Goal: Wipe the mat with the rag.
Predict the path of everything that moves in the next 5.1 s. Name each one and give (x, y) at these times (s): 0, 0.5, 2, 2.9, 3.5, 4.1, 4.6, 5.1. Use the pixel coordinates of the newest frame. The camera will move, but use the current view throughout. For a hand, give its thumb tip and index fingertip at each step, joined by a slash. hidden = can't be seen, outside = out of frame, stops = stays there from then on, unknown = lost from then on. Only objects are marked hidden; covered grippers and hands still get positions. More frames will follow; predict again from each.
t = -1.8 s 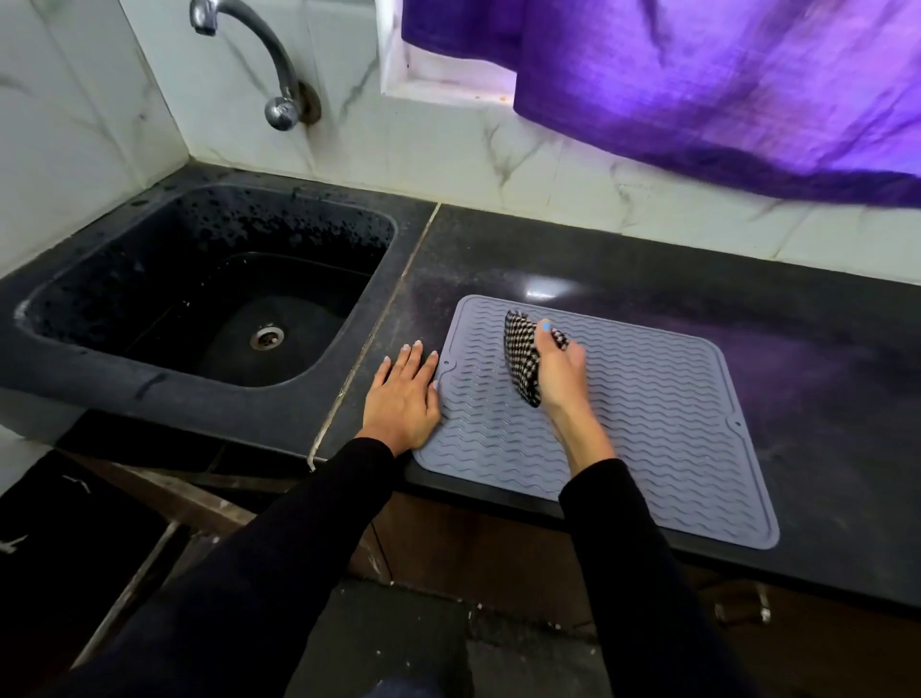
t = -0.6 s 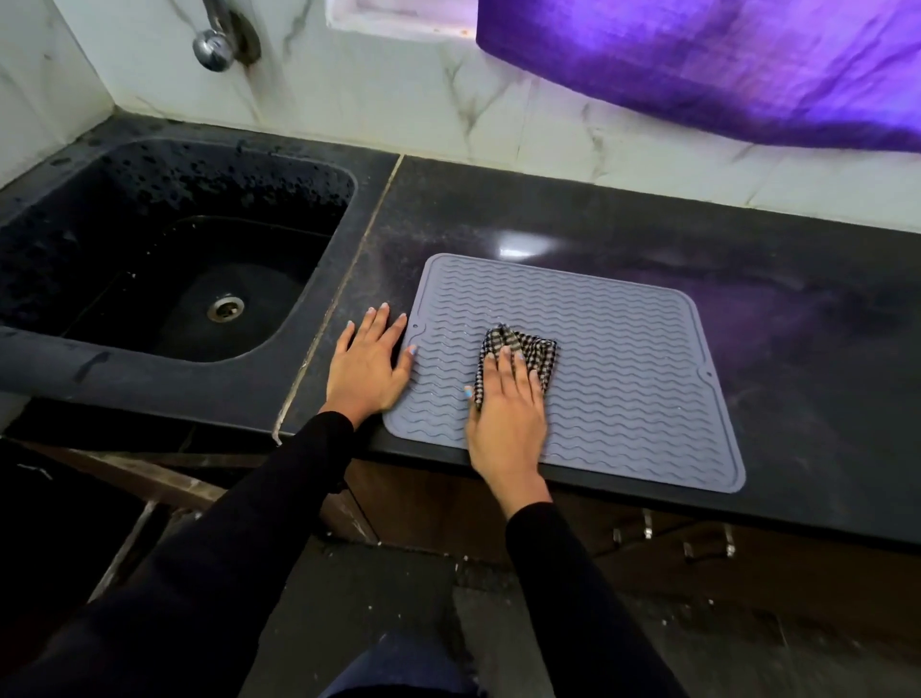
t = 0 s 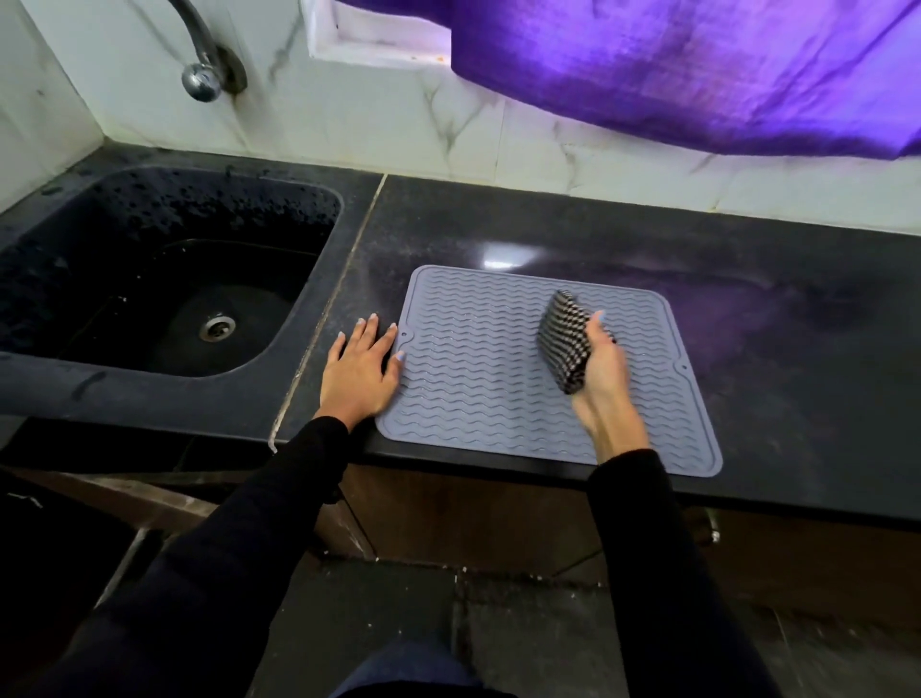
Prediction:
black and white checkered rag: (567, 341) (542, 361) (622, 350) (596, 378) (585, 342) (543, 370) (501, 356) (621, 358)
right hand: (589, 313)/(566, 320) (491, 376)/(519, 341) (593, 339)/(607, 328) (550, 374)/(568, 373) (576, 327)/(584, 317) (558, 397)/(528, 366) (509, 391)/(484, 350) (627, 364)/(629, 335)

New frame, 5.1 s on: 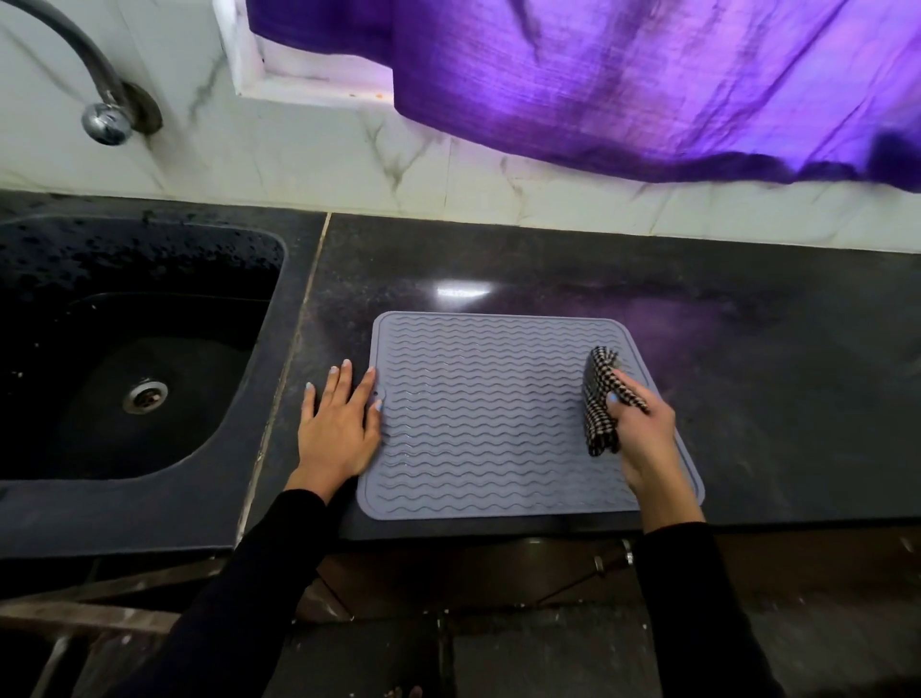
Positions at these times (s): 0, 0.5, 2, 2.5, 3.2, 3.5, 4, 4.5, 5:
black and white checkered rag: (602, 399) (568, 398) (495, 400) (654, 366) (675, 388) (638, 420) (666, 420) (619, 361) (657, 335)
left hand: (378, 401)/(368, 366) (500, 422)/(506, 411) (369, 377)/(356, 350) (373, 378)/(356, 354) (377, 377)/(362, 354) stops
right hand: (609, 405)/(605, 375) (566, 447)/(558, 390) (469, 429)/(480, 384) (656, 367)/(655, 358) (697, 376)/(660, 368) (605, 438)/(628, 405) (685, 405)/(654, 402) (587, 371)/(608, 349) (673, 316)/(648, 324)

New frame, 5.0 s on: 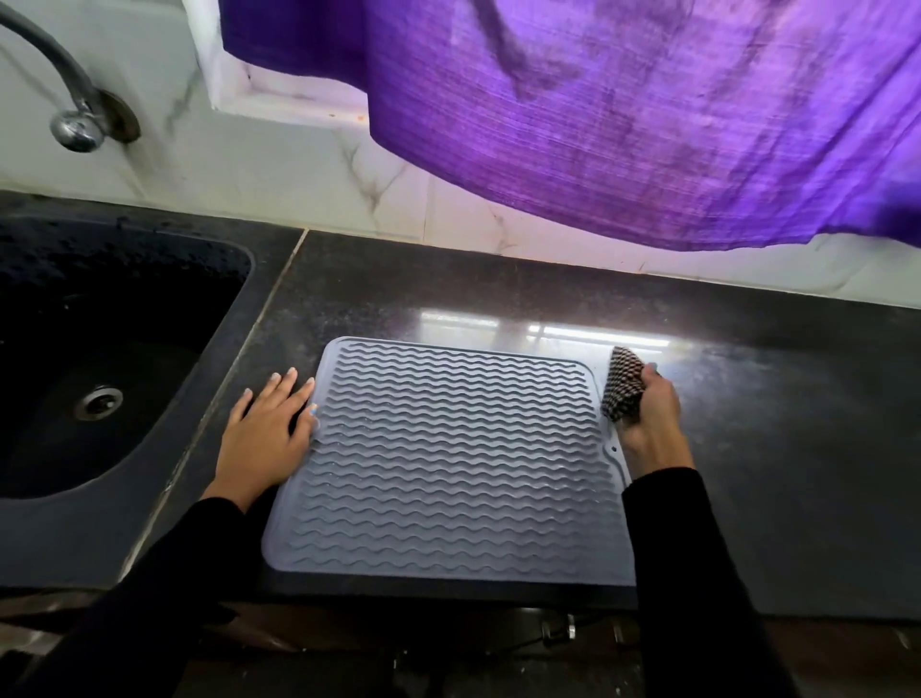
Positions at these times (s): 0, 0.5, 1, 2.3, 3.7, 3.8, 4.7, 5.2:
black and white checkered rag: (623, 384) (569, 374) (539, 365) (411, 401) (369, 380) (373, 382) (389, 371) (508, 381)
left hand: (309, 409)/(308, 380) (306, 409)/(308, 378) (307, 410)/(308, 380) (319, 411)/(326, 374) stops
right hand: (640, 365)/(616, 371) (531, 379)/(549, 357) (527, 366)/(512, 375) (418, 443)/(386, 401) (385, 412)/(361, 369) (384, 416)/(363, 371) (399, 398)/(381, 370) (511, 385)/(504, 352)

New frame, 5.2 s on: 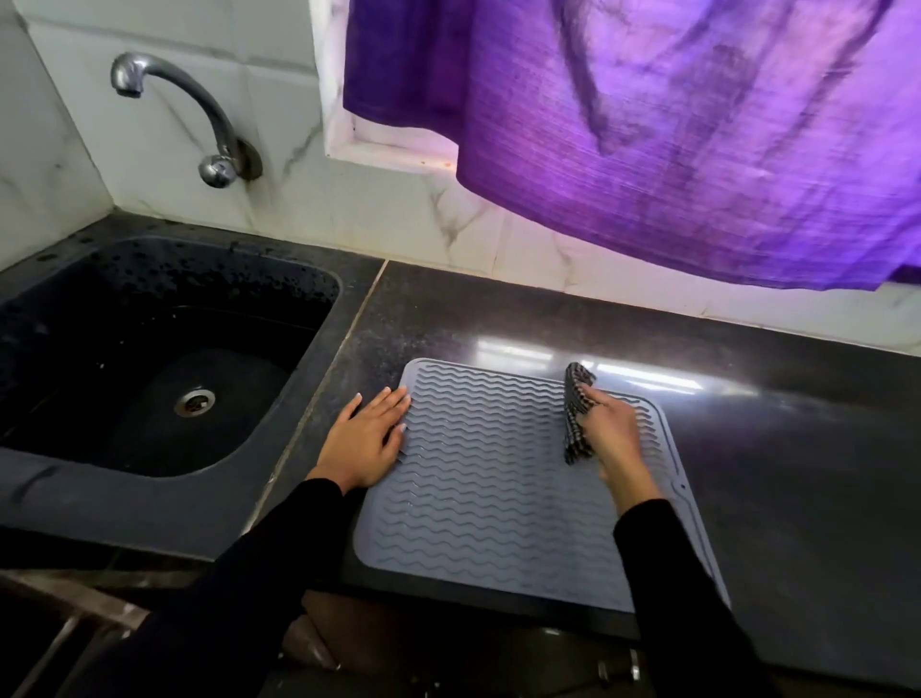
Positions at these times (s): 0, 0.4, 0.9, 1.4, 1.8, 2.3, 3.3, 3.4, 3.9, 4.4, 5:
black and white checkered rag: (578, 412) (499, 434) (581, 440) (529, 469) (574, 467) (522, 486) (518, 479) (547, 485) (506, 476) (613, 470) (594, 490)
left hand: (402, 424)/(408, 393) (402, 425)/(408, 395) (404, 425)/(409, 393) (405, 426)/(408, 395) (401, 442)/(399, 398) (399, 438)/(389, 398) stops
right hand: (583, 416)/(575, 383) (510, 492)/(485, 456) (591, 448)/(572, 411) (543, 509)/(511, 463) (575, 499)/(568, 441) (523, 578)/(501, 530) (536, 560)/(505, 508) (568, 550)/(538, 502) (536, 541)/(502, 497) (632, 482)/(608, 439) (619, 550)/(583, 516)

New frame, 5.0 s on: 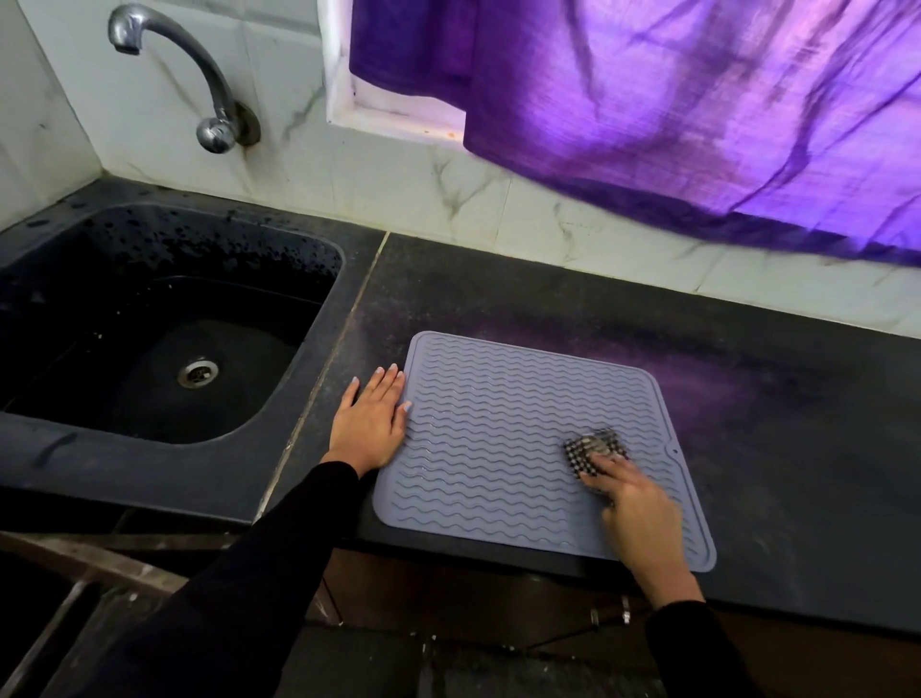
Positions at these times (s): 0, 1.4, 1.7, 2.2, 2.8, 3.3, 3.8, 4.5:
black and white checkered rag: (594, 455) (430, 419) (446, 422) (424, 433) (457, 435) (436, 443) (432, 450) (499, 435)
left hand: (406, 403)/(399, 370) (396, 413)/(396, 373) (398, 409)/(397, 374) (399, 418)/(392, 380) stops
right hand: (617, 508)/(584, 479) (435, 461)/(409, 425) (448, 458)/(436, 457) (422, 473)/(397, 465) (477, 465)/(443, 441) (440, 488)/(432, 472) (420, 520)/(396, 478) (504, 469)/(500, 425)

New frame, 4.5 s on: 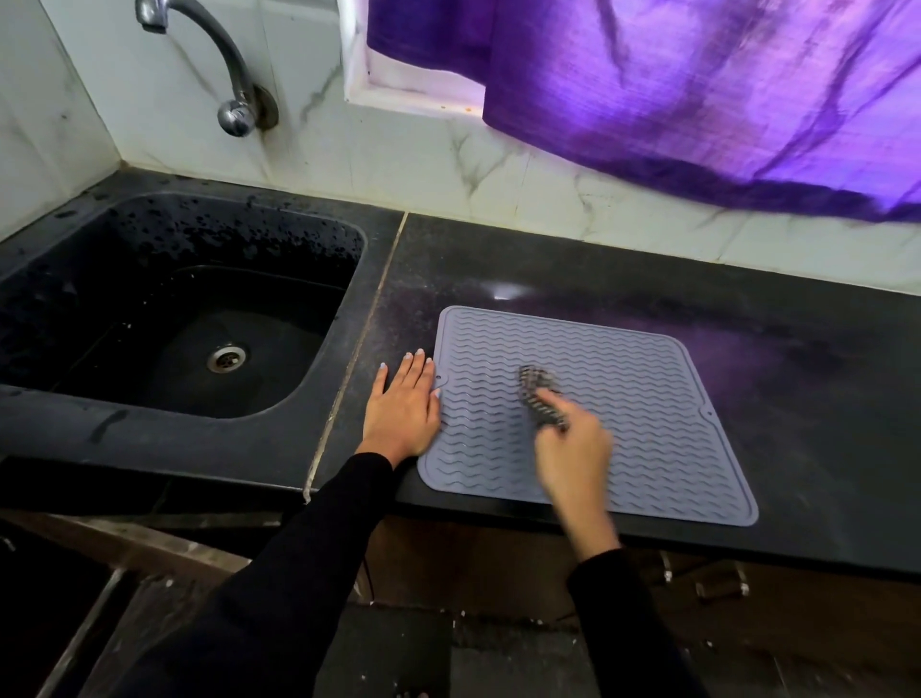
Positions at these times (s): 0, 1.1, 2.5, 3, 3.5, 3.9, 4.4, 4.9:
black and white checkered rag: (541, 397) (496, 435) (535, 412) (508, 425) (508, 351) (483, 373) (488, 342) (485, 348)
left hand: (436, 388)/(428, 355) (438, 388)/(429, 356) (440, 388)/(428, 355) (438, 387)/(427, 359) (443, 364)/(435, 332) stops
right hand: (548, 429)/(541, 387) (509, 517)/(476, 466) (557, 437)/(559, 385) (499, 460)/(486, 416) (507, 381)/(503, 338) (476, 405)/(462, 370) (497, 363)/(500, 325) (488, 357)/(476, 345)

